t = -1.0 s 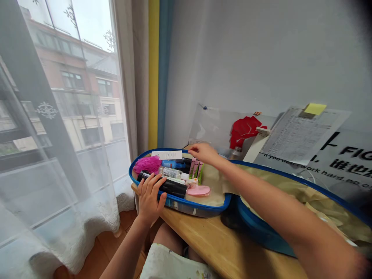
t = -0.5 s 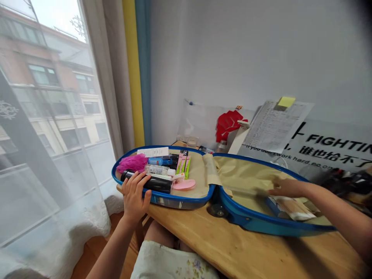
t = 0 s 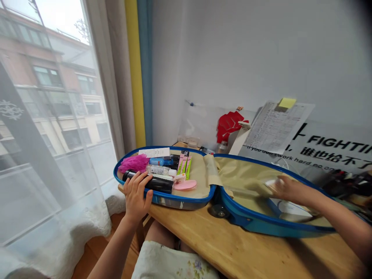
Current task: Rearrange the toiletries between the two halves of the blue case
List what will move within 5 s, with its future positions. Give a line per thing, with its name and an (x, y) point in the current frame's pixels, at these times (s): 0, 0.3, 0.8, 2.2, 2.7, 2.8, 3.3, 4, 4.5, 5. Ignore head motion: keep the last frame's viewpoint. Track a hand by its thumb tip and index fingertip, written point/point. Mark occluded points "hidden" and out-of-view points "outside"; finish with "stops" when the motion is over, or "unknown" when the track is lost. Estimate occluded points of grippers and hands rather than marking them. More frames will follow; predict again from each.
pack of cotton swabs: (236, 174) (206, 157) (182, 165) (186, 164) stops
small white and blue box: (289, 209) (289, 209) (289, 209) (280, 206) (273, 184) (271, 179) (187, 161) (181, 164) (185, 164) (185, 164)
left hand: (150, 188)/(151, 175) (150, 188)/(151, 175) (150, 188)/(151, 176) (150, 188)/(151, 176) (150, 188)/(151, 176) (150, 188)/(151, 175) (150, 188)/(151, 176) (150, 188)/(151, 176) (150, 188)/(152, 174) (185, 201)/(190, 187)

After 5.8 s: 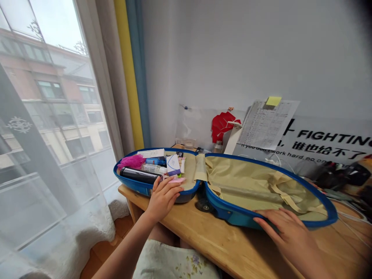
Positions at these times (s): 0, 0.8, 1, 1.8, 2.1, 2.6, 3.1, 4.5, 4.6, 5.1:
blue hard-shell case: (213, 186) (200, 183) (198, 182) (206, 185) stops
small white and blue box: (173, 164) (173, 164) (173, 164) (172, 155) (194, 149) (274, 215) (277, 217) (269, 215) stops
long white carton: (151, 153) (151, 153) (151, 153) (151, 153) (151, 153) (151, 153) (151, 153) (151, 153) (151, 153) (159, 148)
left hand: (176, 191)/(183, 189) (158, 176)/(162, 173) (165, 165)/(164, 160) (170, 157)/(162, 150) (187, 154)/(183, 141) (260, 223)/(256, 205) (266, 229)/(263, 208) (194, 152)/(194, 147) (173, 148)/(174, 142) (156, 151)/(159, 146)
right hand: (255, 219)/(253, 215) (263, 224)/(256, 208) (293, 231)/(284, 210) (305, 240)/(297, 218) (305, 240)/(296, 218) (304, 241)/(296, 219) stops

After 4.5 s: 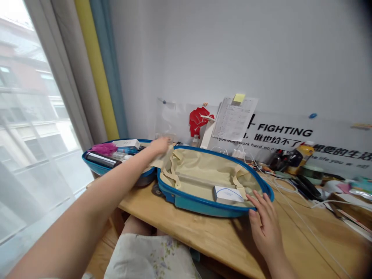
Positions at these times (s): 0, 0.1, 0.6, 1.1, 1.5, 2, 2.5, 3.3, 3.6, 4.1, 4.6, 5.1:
long white carton: (126, 143) (126, 143) (134, 143) (136, 135) (186, 128) (212, 175) (201, 184) (197, 185) stops
black cylindrical bottle: (103, 160) (103, 160) (103, 160) (103, 160) (103, 160) (103, 160) (103, 160) (103, 160) (108, 162) (108, 163) (109, 162) (170, 154)
left hand: (168, 145)/(169, 140) (148, 141)/(149, 136) (132, 146)/(135, 140) (134, 138)/(135, 132) (180, 136)/(184, 121) (212, 182)/(218, 167) (206, 188)/(211, 177) (169, 156)/(178, 151) (102, 163)/(120, 153) (100, 166)/(115, 161) (101, 165)/(113, 159) (171, 161)/(179, 145)

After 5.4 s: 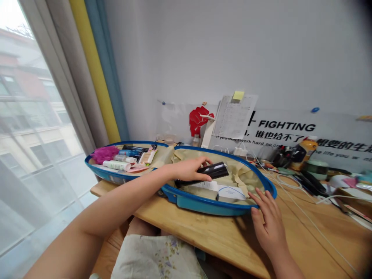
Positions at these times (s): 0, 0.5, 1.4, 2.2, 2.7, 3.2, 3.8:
black cylindrical bottle: (205, 173) (202, 189) (203, 194) (198, 192) stops
small clear bottle with white cap: (126, 159) (126, 159) (126, 159) (129, 160) (130, 159) (175, 142) (199, 168)
left hand: (211, 180)/(213, 165) (206, 197)/(209, 183) (203, 200)/(203, 190) (128, 159)/(134, 155) (131, 160)/(133, 158) (178, 145)/(180, 140) (202, 173)/(204, 170)

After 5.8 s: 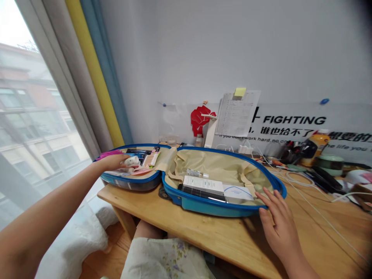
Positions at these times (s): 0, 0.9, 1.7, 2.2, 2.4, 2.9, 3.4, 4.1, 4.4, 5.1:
slim white bottle with green print: (129, 162) (200, 166) (197, 167) stops
small blue bottle: (137, 156) (137, 156) (137, 156) (137, 156) (137, 156) (137, 156) (157, 142) (234, 178) stops
left hand: (129, 166)/(132, 160) (199, 170)/(199, 164) unknown

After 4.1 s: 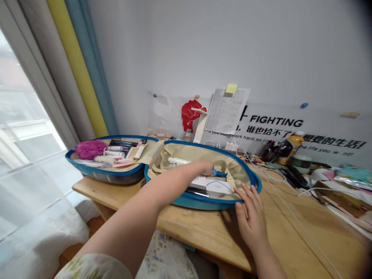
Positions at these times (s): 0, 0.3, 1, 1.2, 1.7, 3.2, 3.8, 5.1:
toothpaste tube: (115, 153) (115, 153) (115, 153) (114, 154) (113, 154) (194, 144) (217, 166) (210, 166)
left hand: (214, 175)/(213, 171) (214, 176)/(213, 173) (205, 154)/(208, 152) (164, 138)/(167, 135) (107, 151)/(111, 150) (198, 138)/(199, 138) (219, 164)/(219, 164) (164, 129)/(167, 125)

